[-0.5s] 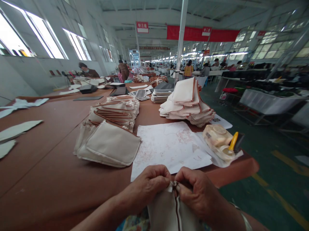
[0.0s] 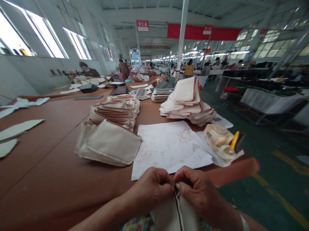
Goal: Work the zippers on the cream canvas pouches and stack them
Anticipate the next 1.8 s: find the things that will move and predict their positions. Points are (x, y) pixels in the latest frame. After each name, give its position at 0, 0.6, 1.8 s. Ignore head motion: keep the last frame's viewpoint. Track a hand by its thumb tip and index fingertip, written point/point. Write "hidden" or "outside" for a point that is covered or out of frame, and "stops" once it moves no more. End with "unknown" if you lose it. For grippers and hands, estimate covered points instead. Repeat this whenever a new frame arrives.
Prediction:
cream canvas zipper pouch: (176, 212) (178, 216) (184, 218)
left hand: (176, 189)/(171, 194) (178, 186)/(173, 193) (174, 210)/(173, 193)
right hand: (178, 186)/(175, 187) (185, 198)/(180, 203) (188, 201)/(190, 205)

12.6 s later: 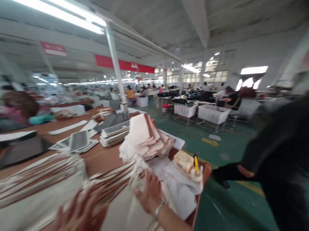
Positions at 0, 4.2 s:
stack of cream canvas pouches: (41, 189) outside
right hand: (138, 193)/(146, 172) outside

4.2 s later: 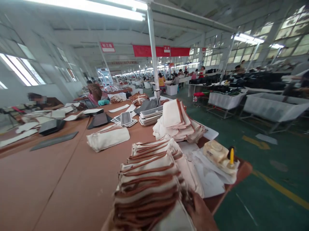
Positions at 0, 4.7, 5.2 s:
stack of cream canvas pouches: (150, 196) outside outside
right hand: (187, 202)/(186, 189) (39, 216)/(40, 201) unknown

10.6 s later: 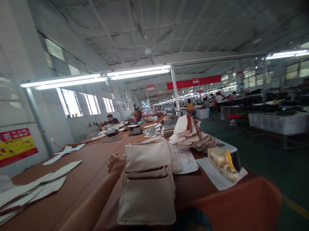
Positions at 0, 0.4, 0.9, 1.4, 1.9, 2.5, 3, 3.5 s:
cream canvas zipper pouch: hidden (159, 188) (160, 183) (155, 186) (166, 189) (180, 185) (175, 211) (171, 215)
left hand: (128, 150)/(124, 148) (149, 162)/(146, 156) (149, 163)/(150, 156) (176, 175)/(175, 174) (166, 167)/(165, 168) (181, 177)/(175, 176) (172, 190)/(169, 189) (167, 195)/(168, 197)

